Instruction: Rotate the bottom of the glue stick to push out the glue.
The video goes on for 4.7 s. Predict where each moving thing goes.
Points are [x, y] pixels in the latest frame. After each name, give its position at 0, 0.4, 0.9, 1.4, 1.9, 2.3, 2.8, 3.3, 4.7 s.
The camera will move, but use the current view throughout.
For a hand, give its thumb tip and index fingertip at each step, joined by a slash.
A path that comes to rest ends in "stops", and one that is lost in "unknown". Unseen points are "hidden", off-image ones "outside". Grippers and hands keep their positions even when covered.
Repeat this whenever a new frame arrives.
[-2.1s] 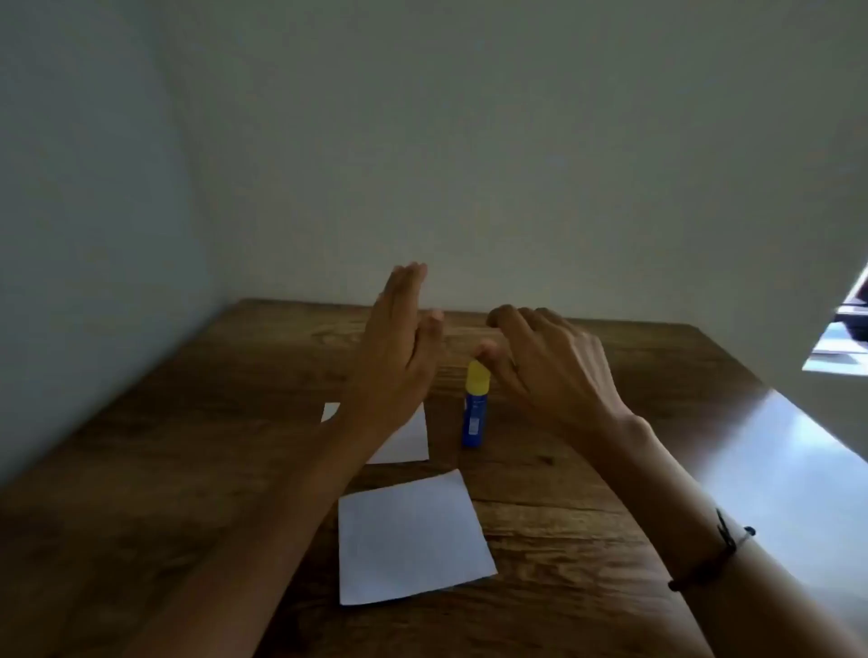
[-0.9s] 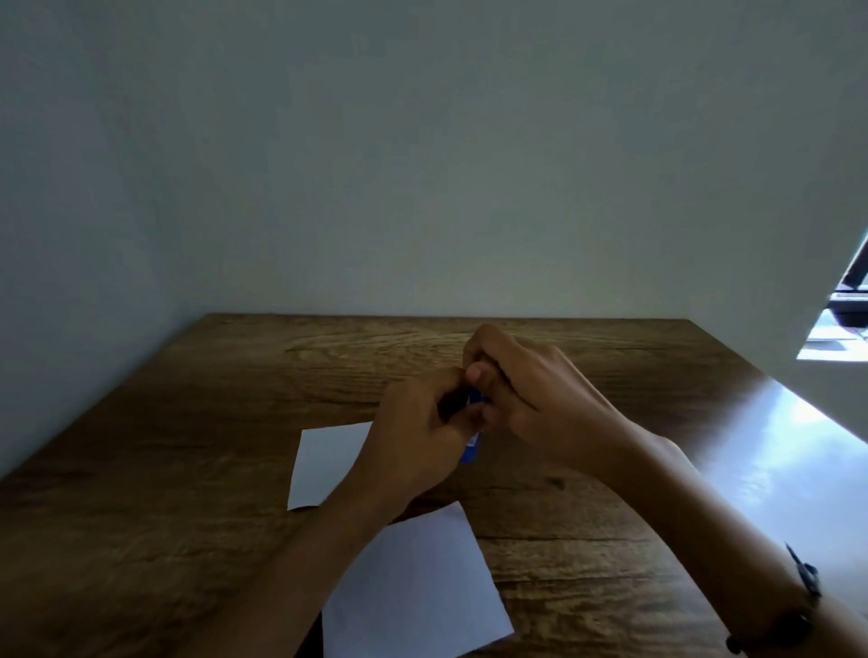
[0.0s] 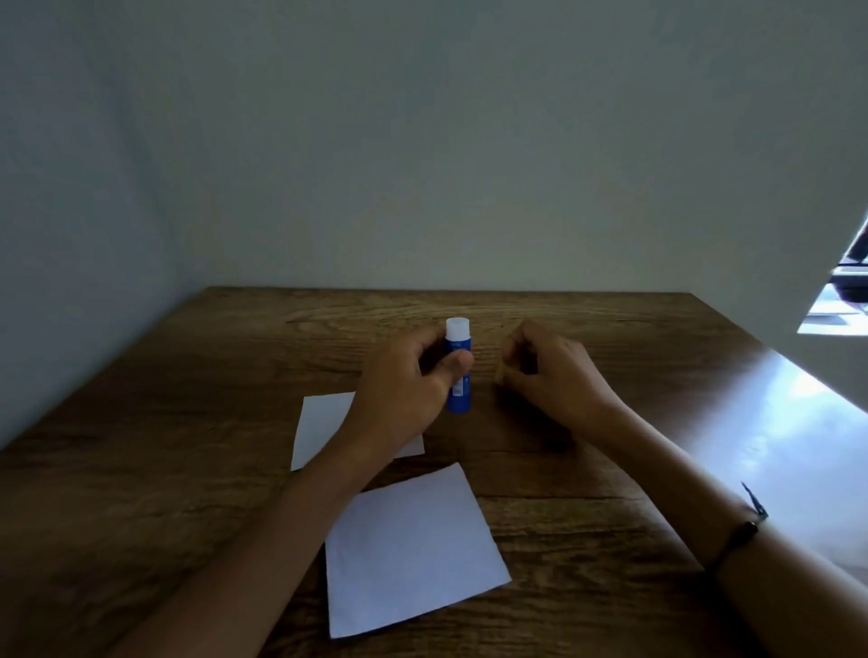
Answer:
blue glue stick: [458, 366] [449, 355] [425, 339] stops
left hand: [466, 344]/[458, 313] [461, 331]/[445, 301] [440, 314]/[436, 311] [437, 317]/[432, 310] [436, 318]/[431, 312] [437, 320]/[430, 310] [439, 321]/[434, 316] [438, 320]/[438, 314] [436, 308]/[439, 313]
right hand: [501, 369]/[500, 354] [467, 338]/[480, 298] [426, 381]/[431, 356] [442, 359]/[416, 372] [437, 370]/[417, 367] [440, 376]/[421, 368] [433, 370]/[410, 373] [430, 371]/[414, 364] [423, 368]/[411, 362]

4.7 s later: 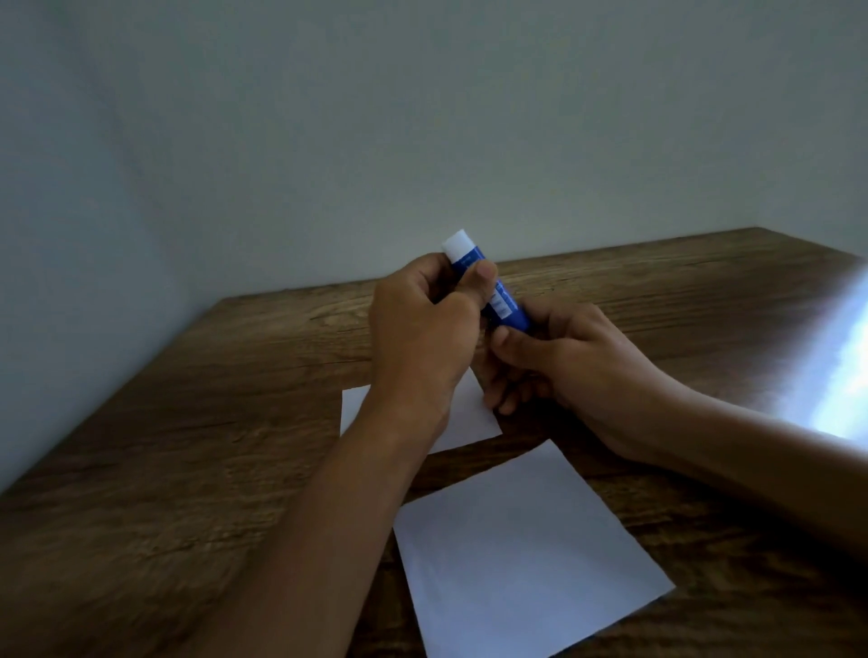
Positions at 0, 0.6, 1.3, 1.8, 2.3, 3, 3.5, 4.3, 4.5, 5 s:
left hand: [494, 249]/[501, 251] [489, 254]/[496, 253] [487, 251]/[492, 248] [494, 258]/[498, 255] [494, 259]/[496, 255] [484, 261]/[489, 248] stops

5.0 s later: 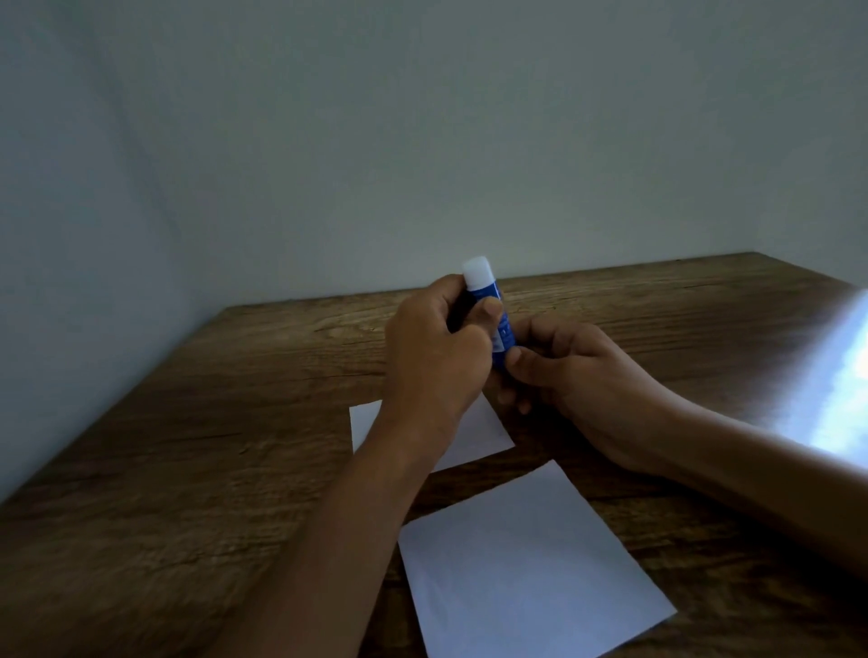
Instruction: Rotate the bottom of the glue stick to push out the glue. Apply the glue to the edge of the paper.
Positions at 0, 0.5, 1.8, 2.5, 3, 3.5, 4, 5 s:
blue glue stick: [492, 309] [491, 307] [485, 305] [485, 306] [479, 297] [533, 256] [531, 317] [461, 327]
white paper square: [467, 433] [467, 433] [467, 433] [467, 433] [467, 433] [467, 433] [427, 445] [423, 433]
left hand: [490, 290]/[500, 275] [492, 287]/[501, 275] [492, 281]/[504, 281] [491, 285]/[505, 280] [483, 286]/[482, 290] [476, 286]/[461, 314] [480, 415]/[478, 371] [469, 412]/[461, 372]
right hand: [498, 350]/[474, 345] [489, 355]/[475, 345] [483, 359]/[478, 345] [498, 343]/[474, 356] [505, 329]/[498, 317] [557, 266]/[555, 252] [525, 289]/[528, 285] [446, 322]/[456, 290]

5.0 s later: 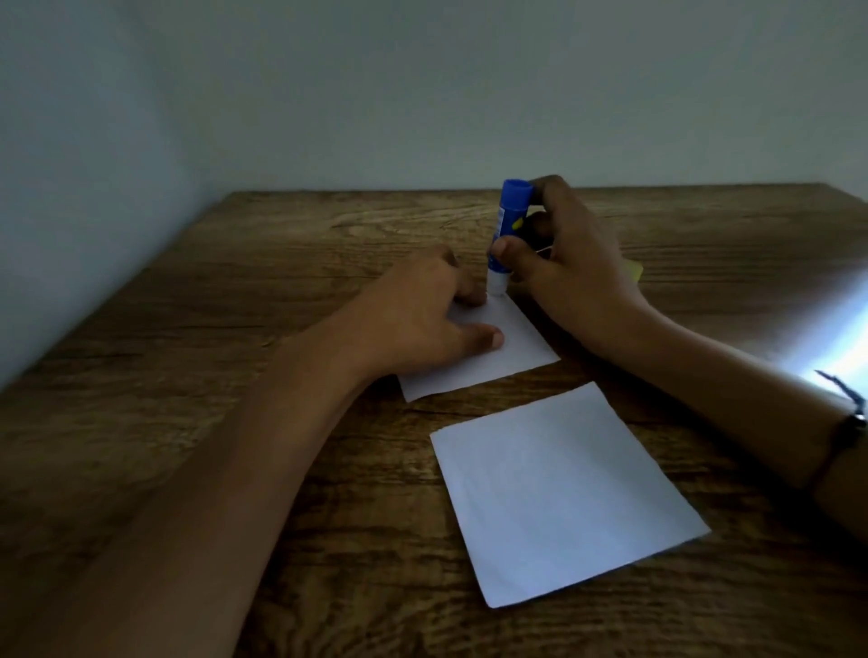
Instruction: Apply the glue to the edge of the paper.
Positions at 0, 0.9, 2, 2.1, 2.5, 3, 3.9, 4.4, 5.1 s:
blue glue stick: [507, 237] [527, 257] [605, 255] [590, 248] [545, 227] [522, 227] [510, 233] [520, 248] [560, 304]
white paper square: [468, 346] [478, 357] [484, 345] [473, 334] [478, 339] [488, 345] [488, 344] [493, 345] [496, 350]
left hand: [508, 329]/[499, 287] [517, 341]/[496, 288] [490, 331]/[506, 304] [502, 327]/[477, 292] [517, 336]/[480, 284] [521, 337]/[502, 288] [524, 343]/[496, 287] [527, 341]/[496, 285] [524, 343]/[479, 308]
right hand: [492, 229]/[506, 193] [508, 256]/[519, 210] [585, 253]/[609, 209] [575, 246]/[597, 200] [528, 218]/[549, 183] [506, 221]/[527, 181] [493, 232]/[510, 188] [501, 252]/[515, 203] [539, 315]/[551, 252]

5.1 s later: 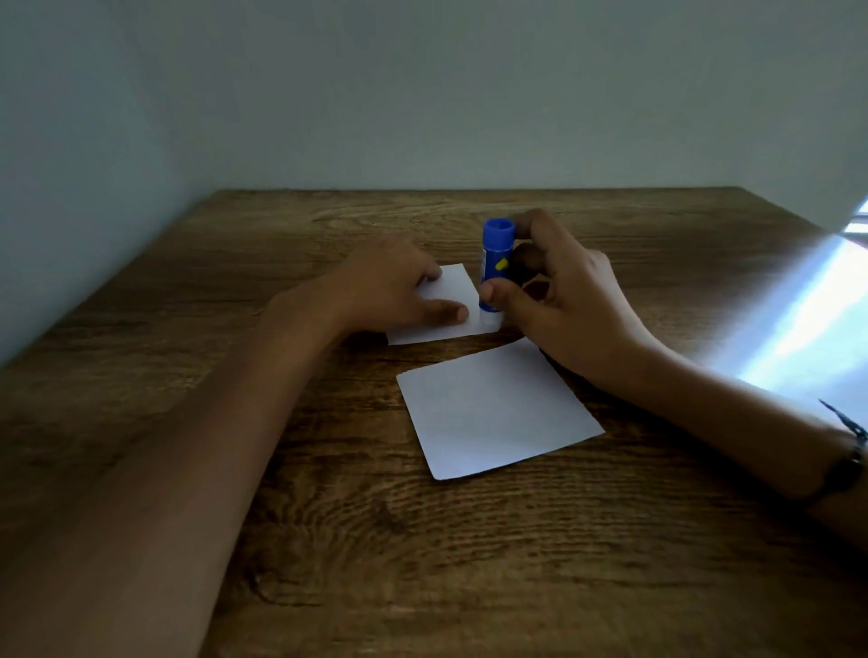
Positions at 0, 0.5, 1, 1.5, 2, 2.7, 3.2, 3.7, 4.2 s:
blue glue stick: [495, 271] [525, 245] [496, 220] [481, 225] [480, 229] [495, 255] [519, 259] [531, 236] [487, 219]
left hand: [472, 308]/[438, 285] [431, 297]/[475, 281] [475, 306]/[477, 278] [477, 304]/[479, 276] [476, 306]/[472, 275] [473, 305]/[468, 276] [478, 295]/[450, 284] [473, 286]/[464, 275] [479, 302]/[470, 271]
right hand: [478, 279]/[488, 230] [508, 240]/[524, 209] [480, 214]/[500, 183] [465, 223]/[485, 186] [466, 228]/[482, 192] [483, 257]/[497, 219] [500, 256]/[520, 221] [514, 228]/[537, 200] [473, 214]/[494, 184]

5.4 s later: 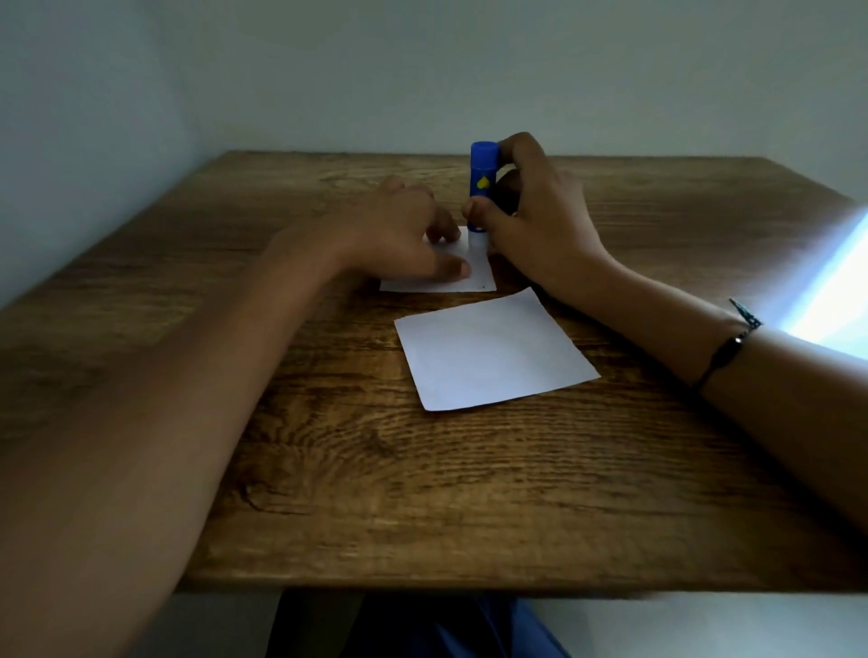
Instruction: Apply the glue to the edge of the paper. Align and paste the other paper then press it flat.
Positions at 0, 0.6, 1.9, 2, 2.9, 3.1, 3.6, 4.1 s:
blue glue stick: [481, 194] [487, 227] [558, 213] stops
white paper square: [438, 261] [437, 259] [465, 265] [465, 265] [463, 261] [468, 276] [548, 404] [497, 428]
white paper square: [490, 350] [490, 350] [490, 350] [490, 350] [509, 345] [603, 343] [626, 310] [537, 360]
left hand: [473, 261]/[466, 229] [468, 258]/[454, 249] [504, 256]/[468, 235] [508, 260]/[466, 237] [505, 267]/[455, 245] [511, 281]/[455, 254] [612, 362]/[530, 332] [406, 401]/[415, 338]
right hand: [469, 195]/[484, 155] [468, 229]/[485, 187] [530, 224]/[552, 217] [528, 227]/[553, 221] [545, 301]/[550, 308] [636, 297]/[639, 314] [659, 278]/[670, 287] [583, 329]/[598, 342]

